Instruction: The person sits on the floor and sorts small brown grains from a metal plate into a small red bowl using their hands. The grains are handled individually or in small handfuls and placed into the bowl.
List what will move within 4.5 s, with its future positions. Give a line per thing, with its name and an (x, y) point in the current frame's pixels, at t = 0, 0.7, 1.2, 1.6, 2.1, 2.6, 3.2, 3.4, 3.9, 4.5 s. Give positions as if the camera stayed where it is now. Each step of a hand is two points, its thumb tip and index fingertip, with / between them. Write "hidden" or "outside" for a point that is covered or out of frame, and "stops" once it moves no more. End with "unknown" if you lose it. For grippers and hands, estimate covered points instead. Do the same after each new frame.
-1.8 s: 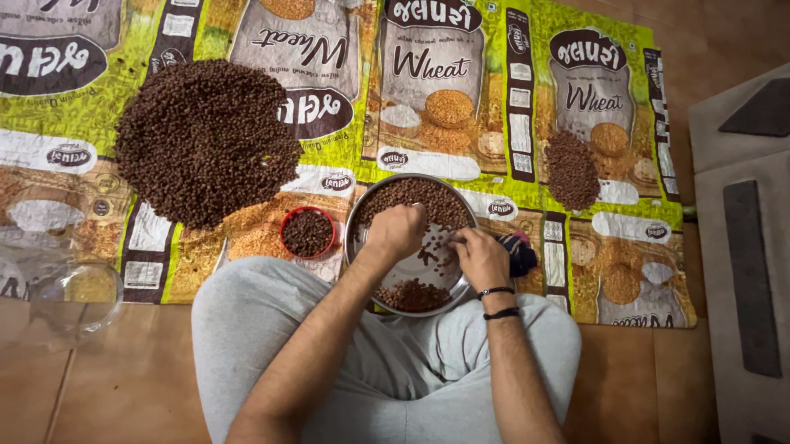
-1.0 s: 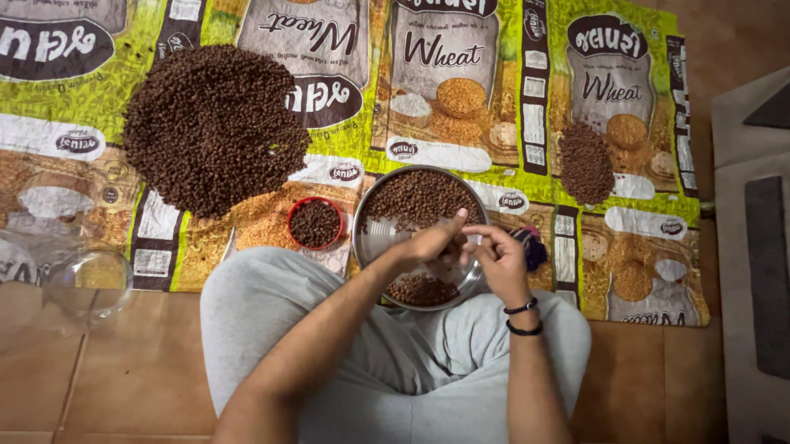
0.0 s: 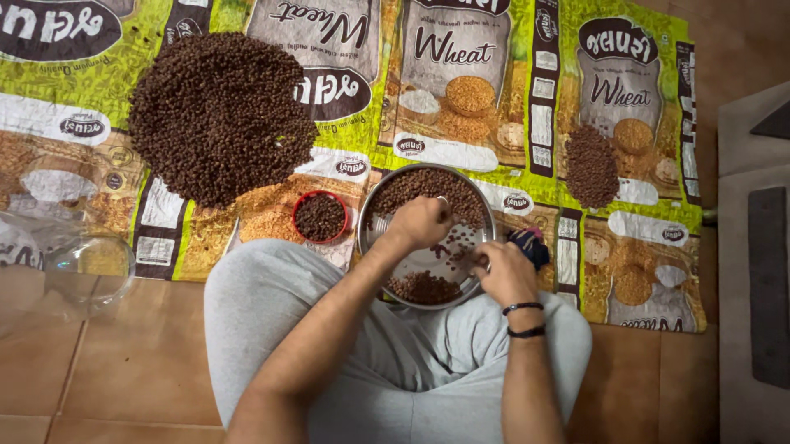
small brown grains: (452, 249) (458, 243) (465, 244) (455, 252) (445, 244) (441, 245) (439, 248) (439, 242) (446, 237) (437, 237)
left hand: (453, 220)/(448, 220) (448, 258)/(452, 254) (474, 241)/(468, 242) (467, 216)/(465, 230) (426, 231)/(427, 226) (418, 232)/(419, 231) (438, 253)/(427, 240) (424, 229)/(423, 227) (429, 250)/(429, 247) (417, 222)/(416, 220)
right hand: (475, 270)/(476, 258) (483, 250)/(477, 239) (493, 231)/(497, 225) (485, 237)/(484, 225) (461, 259)/(458, 244) (457, 255)/(458, 246) (450, 254)/(452, 245) (456, 255)/(459, 249) (457, 254)/(459, 246) (458, 280)/(454, 272)

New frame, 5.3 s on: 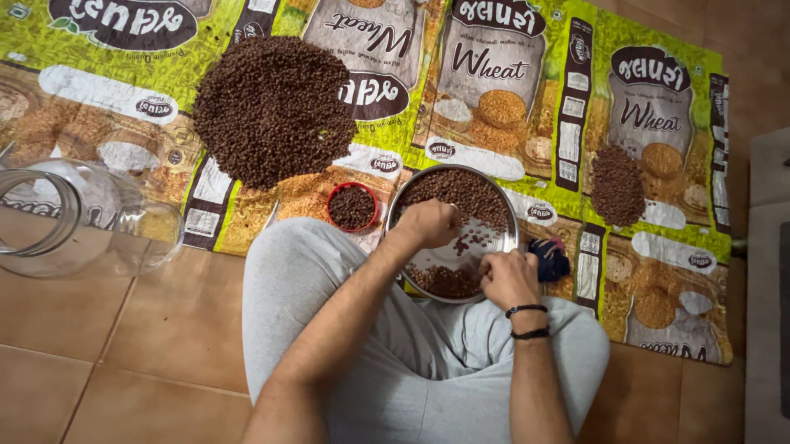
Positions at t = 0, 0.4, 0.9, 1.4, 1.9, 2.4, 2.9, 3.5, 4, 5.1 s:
small brown grains: (467, 242) (467, 249) (470, 237) (467, 239) (468, 245) (466, 246) (459, 255) (459, 263) (456, 245) (445, 257)
left hand: (461, 227)/(451, 228) (488, 222)/(473, 254) (460, 191)/(449, 198) (467, 198)/(455, 205) (439, 158)/(440, 182) (461, 203)/(463, 211) (453, 224)/(453, 224) (450, 251)/(452, 253) (451, 181)/(452, 188) (430, 234)/(432, 232)
right hand: (486, 278)/(483, 272) (482, 247)/(485, 239) (430, 268)/(422, 257) (426, 274)/(409, 262) (508, 244)/(501, 235) (490, 259)/(486, 235) (491, 257)/(487, 243) (486, 256)/(476, 239) (476, 261)/(459, 246) (460, 264)/(455, 253)

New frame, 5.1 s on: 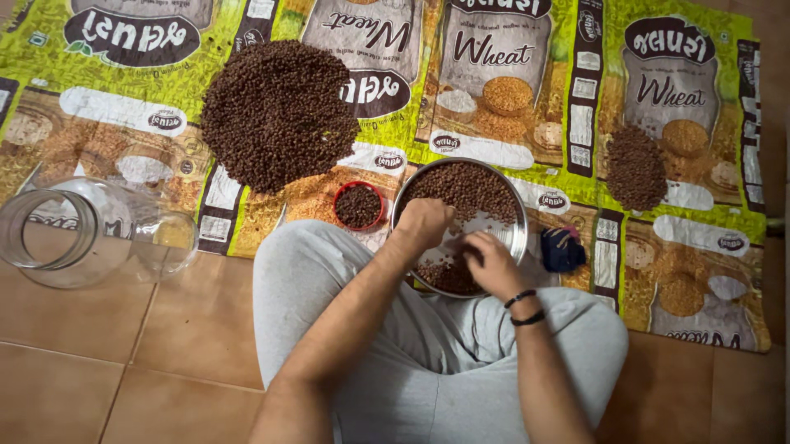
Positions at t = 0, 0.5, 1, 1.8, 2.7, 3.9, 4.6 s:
left hand: (438, 225)/(441, 223) (436, 221)/(434, 220) (433, 222)/(432, 220) (476, 207)/(460, 221) (422, 140)/(418, 176) (374, 129)/(391, 157) (365, 132)/(381, 157)
right hand: (469, 254)/(462, 243) (450, 269)/(449, 260) (451, 263)/(450, 256) (468, 241)/(470, 236) (467, 249)/(453, 237) (525, 234)/(512, 225) (533, 242)/(521, 235)

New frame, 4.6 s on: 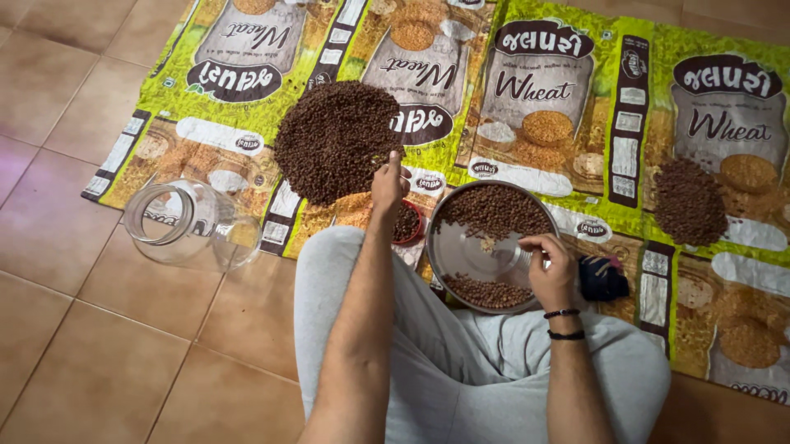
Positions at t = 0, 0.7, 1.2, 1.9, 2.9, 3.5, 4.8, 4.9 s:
left hand: (393, 152)/(406, 175) (406, 167)/(407, 182) (438, 204)/(438, 200) (449, 224)/(455, 220) (437, 177)/(444, 193) (447, 223)/(449, 223) (468, 217)/(469, 215) (473, 203)/(471, 205)
right hand: (537, 249)/(525, 241) (520, 250)/(511, 240) (487, 238)/(478, 219) (501, 243)/(492, 227) (486, 232)/(489, 231) (480, 235)/(477, 221) (484, 229)/(481, 219) (482, 229)/(479, 222)

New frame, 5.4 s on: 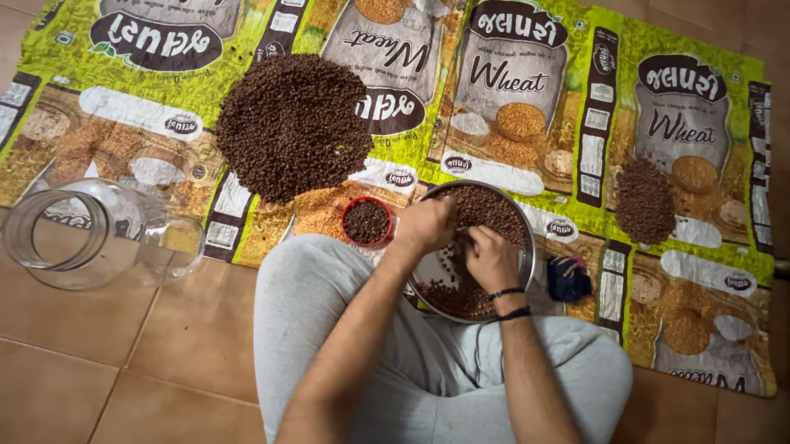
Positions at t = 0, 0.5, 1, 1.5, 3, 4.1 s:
small brown grains: (453, 254) (452, 257) (460, 261) (464, 262) (455, 259) (470, 271)
left hand: (450, 219)/(445, 215) (444, 226)/(449, 221) (455, 234)/(458, 230) (462, 241)/(461, 233) (422, 212)/(413, 216) (445, 255)/(451, 254)
right hand: (469, 243)/(467, 232) (470, 245)/(469, 234) (489, 240)/(489, 229) (501, 243)/(498, 234) (475, 268)/(478, 264) (498, 260)/(492, 245)

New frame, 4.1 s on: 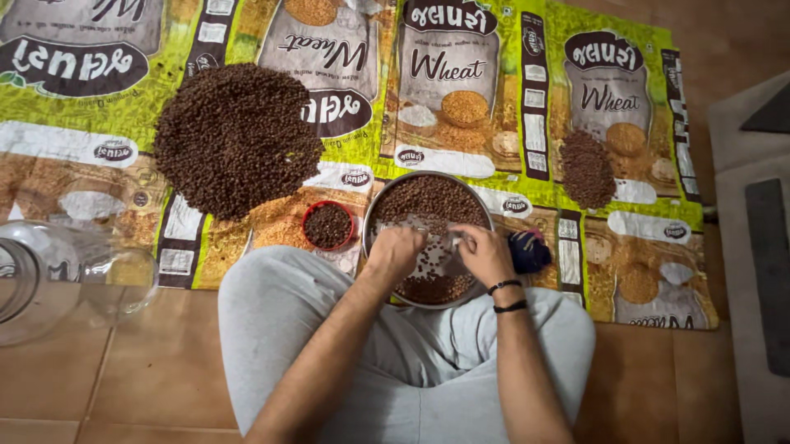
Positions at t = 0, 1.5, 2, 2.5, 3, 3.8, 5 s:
left hand: (412, 245)/(417, 244) (426, 225)/(427, 224) (429, 230)/(429, 224) (436, 240)/(443, 237) (448, 209)/(449, 213) (442, 199)/(444, 229) (410, 229)/(407, 224)
right hand: (461, 241)/(454, 228) (460, 231)/(452, 220) (482, 233)/(476, 223) (473, 242)/(465, 230) (470, 249)/(467, 238) (483, 231)/(482, 226) (482, 245)/(477, 233)

